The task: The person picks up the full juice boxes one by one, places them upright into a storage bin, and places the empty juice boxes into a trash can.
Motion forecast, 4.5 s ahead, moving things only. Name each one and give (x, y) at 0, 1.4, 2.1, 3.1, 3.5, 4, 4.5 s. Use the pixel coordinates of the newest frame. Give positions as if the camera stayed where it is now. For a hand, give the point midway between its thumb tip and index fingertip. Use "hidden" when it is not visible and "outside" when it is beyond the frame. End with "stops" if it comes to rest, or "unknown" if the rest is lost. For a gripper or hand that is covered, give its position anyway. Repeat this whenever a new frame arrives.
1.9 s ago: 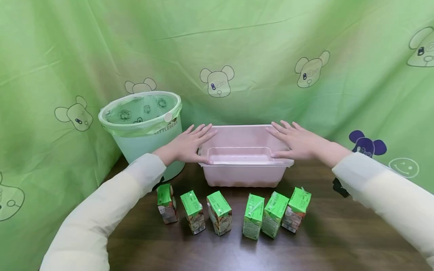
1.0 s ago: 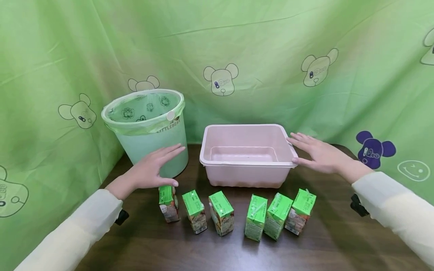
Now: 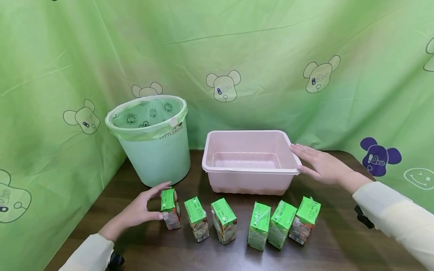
green-topped juice box: (171, 209) (169, 205) (169, 177) (225, 141) (250, 135) (265, 139) (272, 148)
left hand: (180, 197) (186, 198) (185, 169) (240, 133) (267, 127) (282, 131) (290, 140)

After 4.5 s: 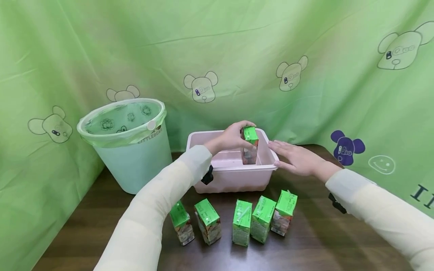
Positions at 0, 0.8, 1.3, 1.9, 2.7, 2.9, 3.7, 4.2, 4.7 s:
green-topped juice box: (250, 145) (252, 150) (255, 152) (256, 155) (256, 157) stops
left hand: (266, 137) (270, 148) (274, 148) (274, 153) (273, 157) (272, 157) (270, 149) (260, 145) (243, 146)

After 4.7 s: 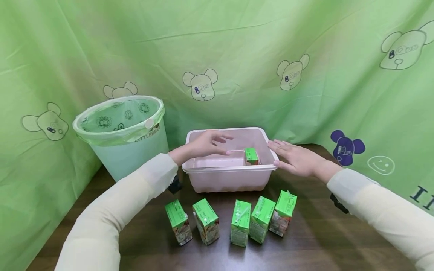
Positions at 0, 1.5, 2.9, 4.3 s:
green-topped juice box: (178, 222) (178, 222) (177, 220) (175, 209)
left hand: (243, 145) (192, 192) (194, 212) (190, 198)

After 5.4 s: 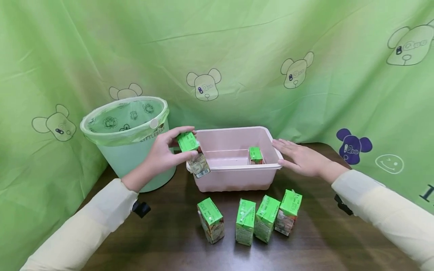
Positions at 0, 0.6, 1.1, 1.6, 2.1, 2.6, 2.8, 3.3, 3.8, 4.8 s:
green-topped juice box: (194, 154) (218, 140) (229, 142) (235, 146) (239, 150) (241, 153) (241, 154) stops
left hand: (207, 141) (232, 125) (246, 129) (253, 136) (255, 143) (257, 149) (258, 151) (257, 155) stops

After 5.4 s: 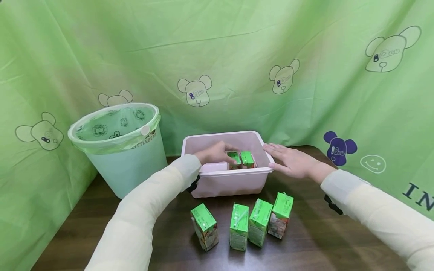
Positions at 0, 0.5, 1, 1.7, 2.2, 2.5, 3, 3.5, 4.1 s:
left hand: (250, 157) (245, 153) (237, 156) (222, 169) (220, 194) (218, 203) (219, 212) (224, 216) (224, 215)

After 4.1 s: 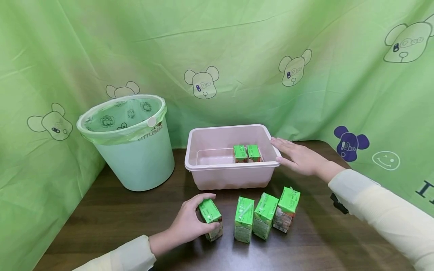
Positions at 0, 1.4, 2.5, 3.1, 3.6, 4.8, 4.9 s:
green-topped juice box: (211, 220) (208, 185) (213, 136) (215, 144) (217, 148) (222, 152) (222, 152)
left hand: (229, 209) (228, 174) (232, 121) (235, 132) (236, 138) (240, 147) (240, 148)

